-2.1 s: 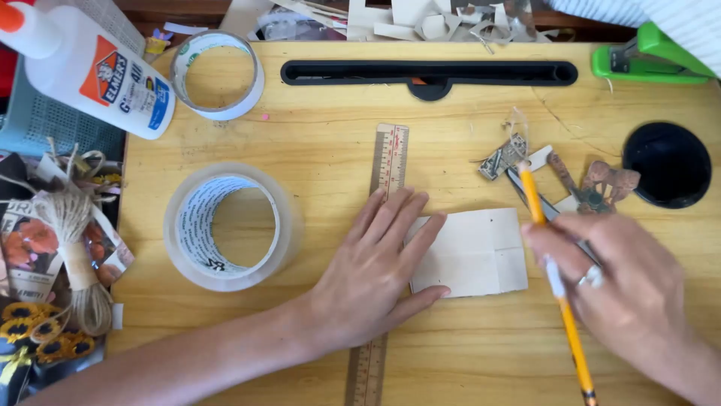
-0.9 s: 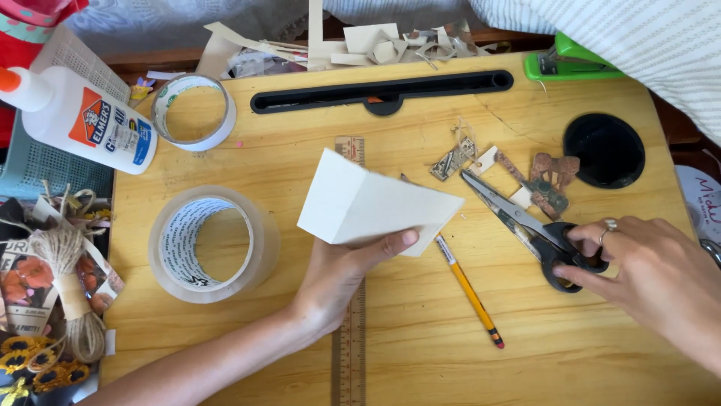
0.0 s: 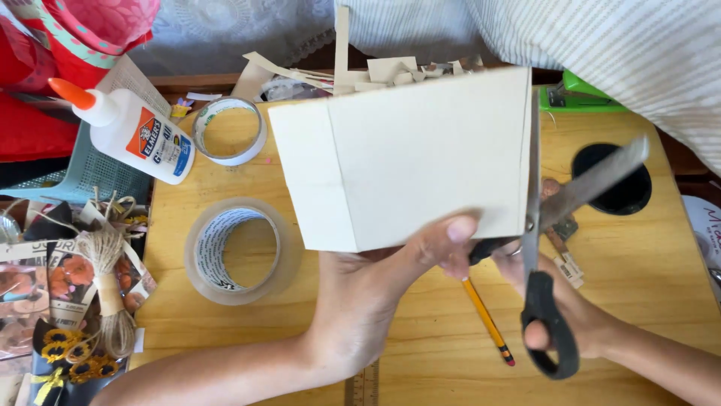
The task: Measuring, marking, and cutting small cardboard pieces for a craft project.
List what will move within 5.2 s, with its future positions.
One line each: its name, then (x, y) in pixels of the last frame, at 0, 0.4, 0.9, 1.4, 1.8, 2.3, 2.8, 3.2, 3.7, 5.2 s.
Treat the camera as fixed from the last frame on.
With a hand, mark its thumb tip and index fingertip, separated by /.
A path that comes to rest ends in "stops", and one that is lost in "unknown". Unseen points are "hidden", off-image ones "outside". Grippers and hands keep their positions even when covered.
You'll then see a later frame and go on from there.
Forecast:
cream folded cardboard piece: (406, 167) (412, 184) (400, 181) (365, 182) (378, 189) (380, 195) (380, 192) (445, 172) (457, 204) (368, 179)
black-handled scissors: (534, 231) (499, 279) (480, 264) (458, 259) (459, 266) (463, 267) (462, 266) (551, 245) (613, 199) (463, 263)
left hand: (462, 230)/(467, 236) (463, 247)/(471, 250) (452, 230)/(455, 244) (418, 235)/(426, 245) (424, 242)/(434, 246) (429, 238)/(422, 269) (426, 240)/(430, 247) (411, 220)/(422, 220) (413, 240)/(381, 253) (418, 234)/(422, 230)
right hand: (536, 335)/(459, 246) (475, 351)/(442, 293) (472, 322)/(439, 285) (441, 322)/(416, 252) (446, 328)/(420, 286) (446, 330)/(424, 273) (448, 328)/(421, 284) (511, 306)/(471, 266) (574, 223)/(558, 180) (446, 322)/(420, 268)

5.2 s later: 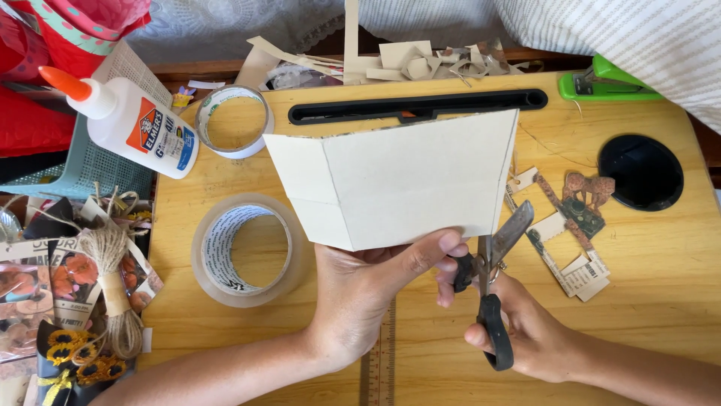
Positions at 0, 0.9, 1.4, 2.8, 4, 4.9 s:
cream folded cardboard piece: (394, 183) (394, 193) (395, 195) (411, 206) (421, 213) (422, 213)
black-handled scissors: (488, 267) (484, 266) (484, 260) (498, 257) (504, 248) (505, 240)
right hand: (472, 331)/(439, 271) (460, 322)/(445, 261) (457, 312)/(461, 303) (464, 313)/(462, 301) (467, 300)/(464, 288) (467, 291)/(462, 281)

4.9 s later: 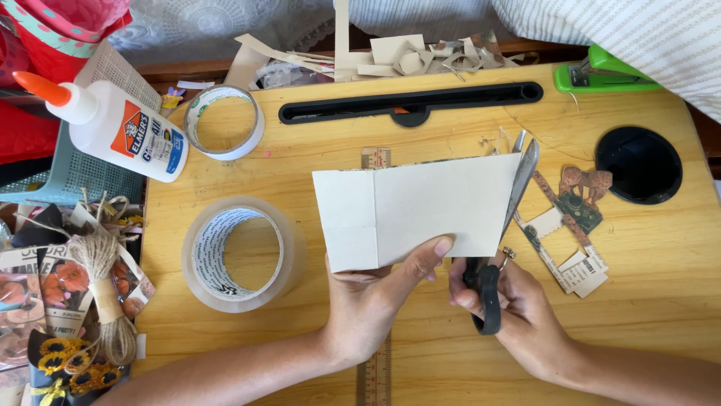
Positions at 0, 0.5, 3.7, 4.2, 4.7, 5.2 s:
cream folded cardboard piece: (415, 212) (414, 202) (398, 273) stops
clear plastic ruler: (375, 295) (375, 295) hidden hidden (412, 296) (415, 295)
yellow pencil: hidden hidden (428, 297) (498, 375) (570, 293) (594, 257)
black-handled scissors: (498, 239) (496, 232) (546, 259) stops
right hand: (461, 291)/(456, 281) (459, 285)/(459, 283) (478, 278)/(450, 257) (534, 368)/(510, 333) (612, 367)/(583, 304) (575, 367)/(598, 285)

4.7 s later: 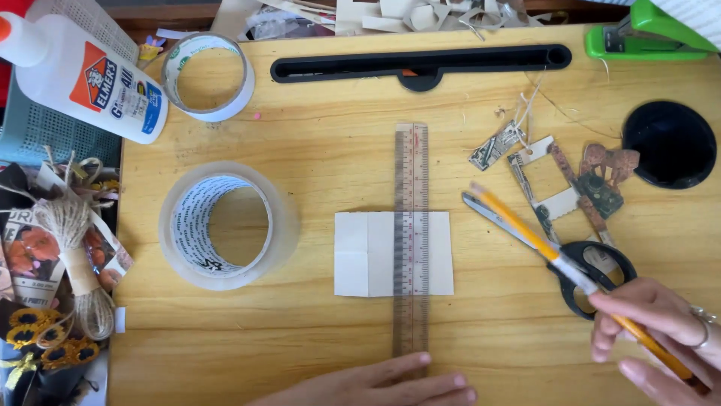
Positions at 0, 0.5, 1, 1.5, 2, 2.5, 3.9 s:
clear plastic ruler: (411, 276) (415, 277) (430, 281) (431, 281) (439, 277) (441, 273) (441, 272)
yellow pencil: (580, 280) (615, 243) (501, 260) (526, 247) (540, 265) (564, 281) (569, 269)
left hand: outside (410, 321)/(412, 256) (435, 323)/(440, 254) (423, 276)/(437, 230) (435, 280)/(440, 230) stops
right hand: (619, 358)/(594, 291) (581, 357)/(618, 274) (510, 286)/(487, 243) (523, 254)/(502, 207) (522, 255)/(498, 224) (515, 256)/(510, 234) (557, 248)/(559, 263)

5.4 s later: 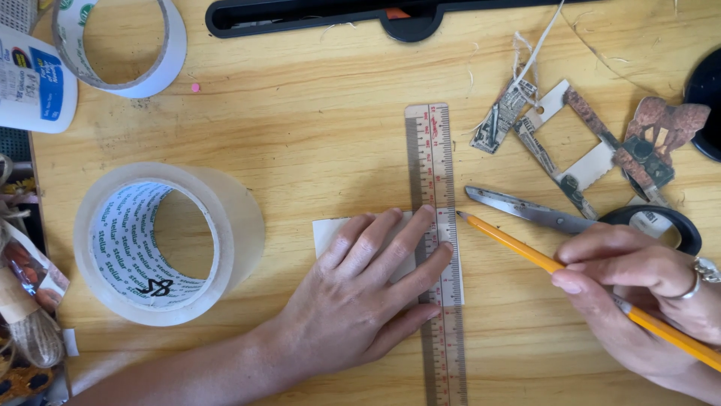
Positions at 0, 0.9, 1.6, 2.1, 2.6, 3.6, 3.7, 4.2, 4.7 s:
right hand: (567, 279)/(592, 280) (570, 274)/(599, 278) (578, 278)/(601, 276) (581, 274)/(603, 277) (585, 276)/(615, 281) (577, 276)/(601, 272) stops

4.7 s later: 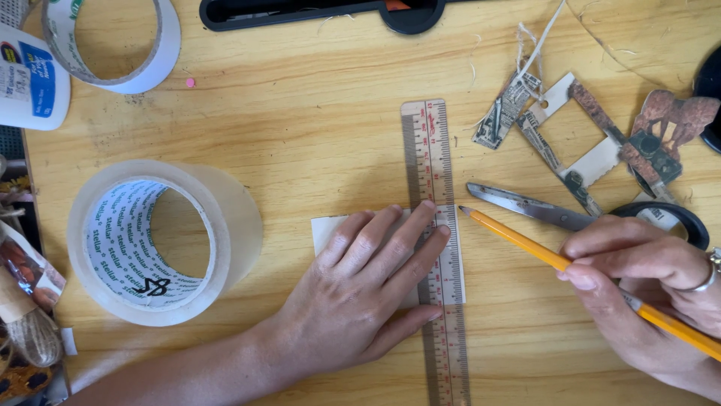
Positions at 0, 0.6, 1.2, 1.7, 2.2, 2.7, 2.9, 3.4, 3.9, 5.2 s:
cream folded cardboard piece: (389, 259) (389, 259) (389, 259) (389, 259) (389, 259) (389, 259) (389, 259) (383, 271) (329, 251) (503, 286)
clear plastic ruler: (439, 289) (439, 289) (439, 289) (439, 289) (439, 289) (439, 289) (439, 289) (427, 298) outside outside
yellow pencil: (611, 290) (611, 289) (605, 291) (588, 351) (566, 386) (605, 321) (571, 323) (532, 280) (517, 276) (517, 276)
black-handled scissors: (590, 224) (590, 224) (590, 224) (590, 224) (590, 224) (590, 224) (590, 224) (590, 224) (596, 226) (600, 336)
left hand: (445, 309)/(442, 234) (446, 309)/(443, 235) (444, 309)/(444, 235) (446, 309)/(443, 236) (447, 309)/(444, 236) (446, 317)/(443, 239) (448, 326)/(435, 236) (373, 281)/(415, 214) (325, 236)/(389, 195) unknown
right hand: (581, 277)/(603, 274) (581, 276)/(607, 274) (566, 272)/(594, 273) (546, 327)/(600, 351) (540, 373)/(578, 404) (570, 354)/(596, 279) (514, 356)/(520, 297) (547, 258)/(492, 238) (651, 277)/(653, 225) outside/(524, 350)

